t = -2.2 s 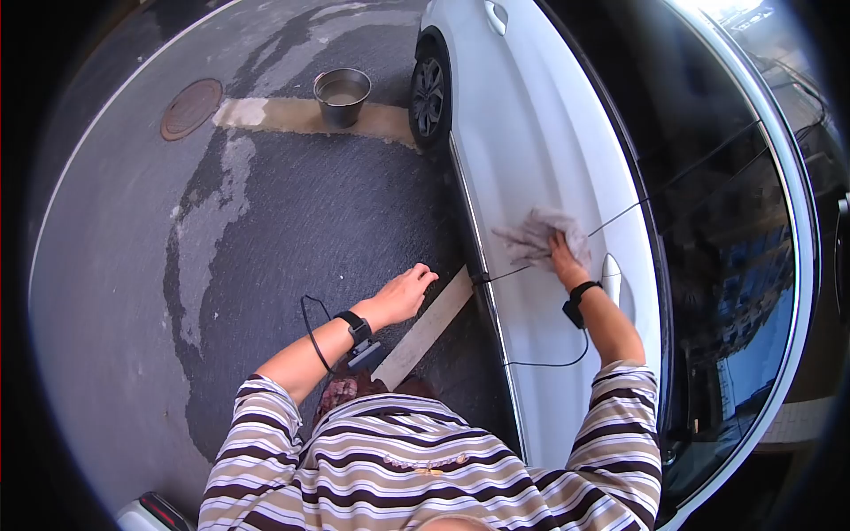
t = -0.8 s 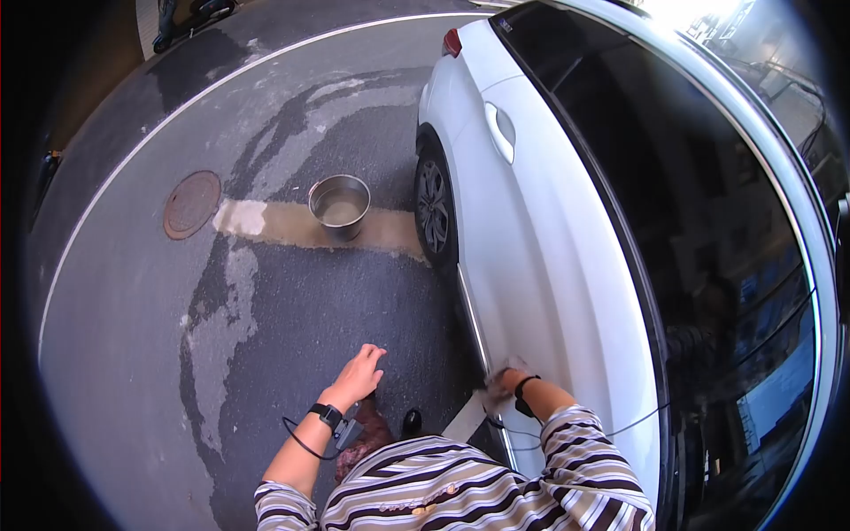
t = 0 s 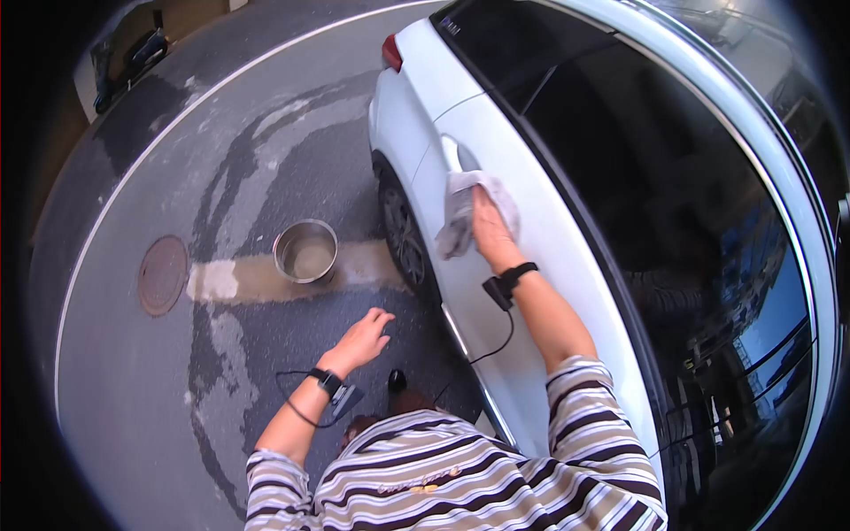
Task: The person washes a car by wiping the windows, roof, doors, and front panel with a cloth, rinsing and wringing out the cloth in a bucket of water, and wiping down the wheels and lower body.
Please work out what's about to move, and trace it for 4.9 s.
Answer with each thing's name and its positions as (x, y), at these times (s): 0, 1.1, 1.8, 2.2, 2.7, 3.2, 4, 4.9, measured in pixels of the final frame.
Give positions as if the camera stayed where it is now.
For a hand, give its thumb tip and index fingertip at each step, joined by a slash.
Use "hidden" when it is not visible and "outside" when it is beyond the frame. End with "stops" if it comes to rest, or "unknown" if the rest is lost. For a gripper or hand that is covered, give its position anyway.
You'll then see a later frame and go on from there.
gray cloth: (473, 212) (546, 282) (530, 205) (478, 137) (416, 106) (417, 190) (385, 116) (382, 192)
left hand: (387, 339)/(392, 318) (366, 274)/(382, 260) (372, 269)/(387, 256) (375, 247)/(387, 232) (334, 229)/(339, 214) (291, 224)/(295, 211) (301, 195)/(303, 188) (297, 216)/(300, 211)
right hand: (483, 218)/(477, 186) (576, 292)/(582, 268) (568, 187)/(570, 182) (497, 111)/(500, 104) (424, 104)/(417, 90) (432, 191)/(427, 192) (392, 123)/(387, 117) (382, 194)/(383, 195)

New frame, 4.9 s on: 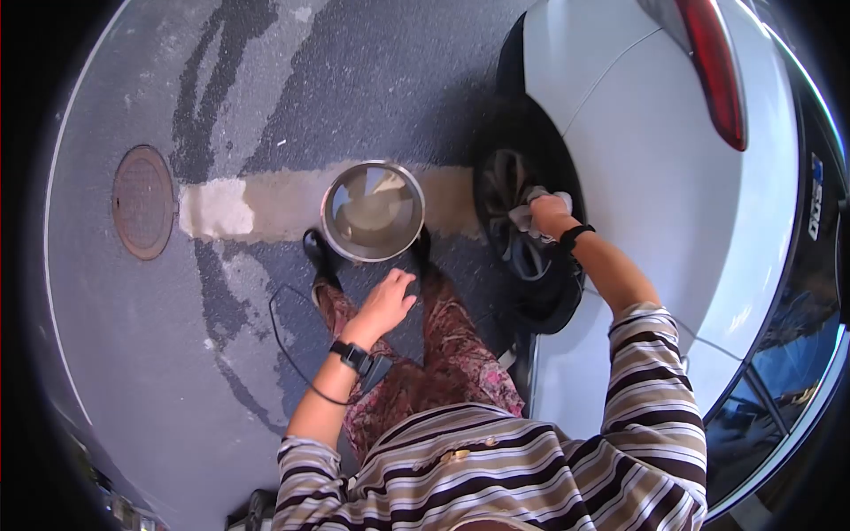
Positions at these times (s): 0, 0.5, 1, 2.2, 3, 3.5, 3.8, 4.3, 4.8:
gray cloth: (537, 212) (377, 205) (361, 200) (495, 81) (506, 3) (489, 48) (486, 90) (507, 135) (532, 213)
left hand: (411, 300)/(411, 279) (332, 242)/(330, 216) (340, 198)/(337, 164) (332, 183)/(342, 164) stops
right hand: (536, 220)/(535, 215) (394, 233)/(392, 217) (363, 224)/(365, 203) (505, 101)/(502, 85) (503, 24)/(513, 13) (492, 60)/(496, 53) (496, 97)/(496, 94) (517, 156)/(511, 149) (534, 232)/(534, 226)

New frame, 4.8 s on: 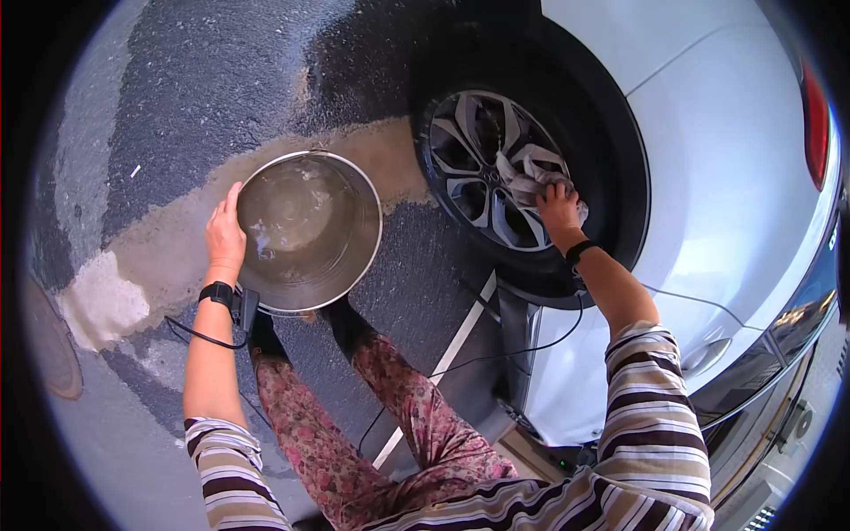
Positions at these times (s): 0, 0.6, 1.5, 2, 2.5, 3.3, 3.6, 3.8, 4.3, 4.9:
gray cloth: (537, 181) (389, 211) (339, 250) (601, 252) (538, 284) (512, 283) (532, 284) (517, 276) (323, 253) (313, 267)
metal bucket: (304, 232) (297, 230) (297, 227) (296, 228) (288, 228) (281, 230) (293, 229) (297, 231) (295, 228) (303, 228)
left hand: (229, 215)/(239, 179) (234, 209)/(241, 178) (236, 205)/(243, 177) (236, 205)/(243, 176) (226, 204)/(230, 178) (221, 206)/(223, 180) (235, 208)/(240, 181) (236, 207)/(240, 179) (240, 205)/(244, 178) (263, 228)/(280, 199)
right hand: (546, 207)/(542, 197) (407, 247)/(408, 223) (340, 264)/(339, 246) (604, 279)/(602, 261) (530, 301)/(534, 289) (515, 301)/(514, 296) (538, 307)/(538, 296) (520, 300)/(519, 288) (315, 289)/(314, 269) (304, 274)/(304, 268)

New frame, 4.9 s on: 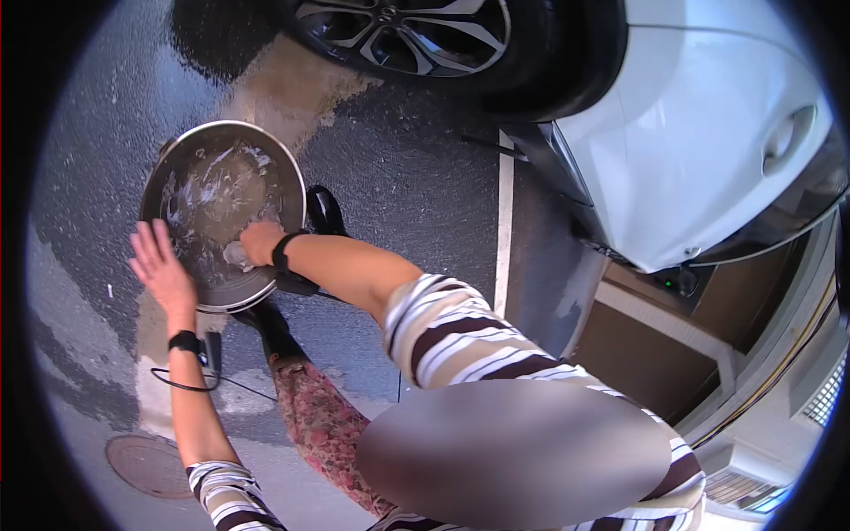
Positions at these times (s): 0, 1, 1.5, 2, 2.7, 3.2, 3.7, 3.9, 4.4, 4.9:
gray cloth: (244, 247) (431, 274) (431, 274) (431, 274) (431, 274) (431, 274) (431, 274) (431, 274) (431, 274) (472, 289)
metal bucket: (223, 215) (216, 219) (225, 218) (218, 217) (430, 250) (461, 270) (449, 278) stops
left hand: (172, 256)/(159, 226) (249, 347)/(239, 326) (274, 344)/(274, 309) (266, 470)/(256, 456) (258, 517)/(245, 507) (422, 412)/(412, 391) (559, 308)/(555, 291) (553, 308)/(550, 294) (527, 298)/(526, 289) (518, 288)/(498, 277)
right hand: (252, 255)/(253, 247) (272, 335)/(254, 312) (191, 279)/(203, 300) (214, 238)/(221, 249) (485, 267)/(485, 274) (505, 284)/(498, 287) (509, 305)/(503, 307) (522, 316)/(522, 315) (468, 284)/(470, 279) (497, 298)/(495, 295)

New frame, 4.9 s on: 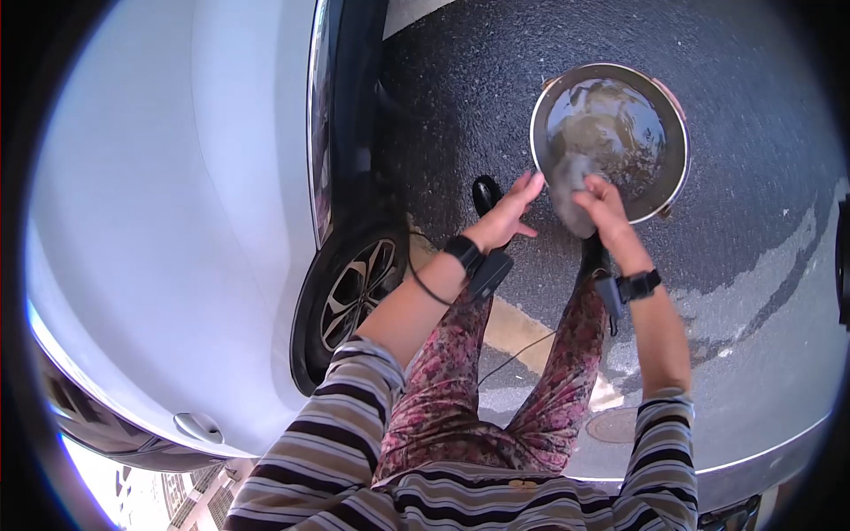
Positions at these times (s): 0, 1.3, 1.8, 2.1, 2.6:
gray cloth: (574, 194) outside outside (367, 101) (549, 132)
left hand: (538, 179)/(536, 180) outside (394, 28)/(398, 12) (387, 129)/(382, 120) (562, 133)/(561, 126)
right hand: (573, 196)/(575, 187) (531, 238)/(525, 239) (519, 244)/(513, 246) (524, 248)/(519, 251) (673, 205)/(698, 189)

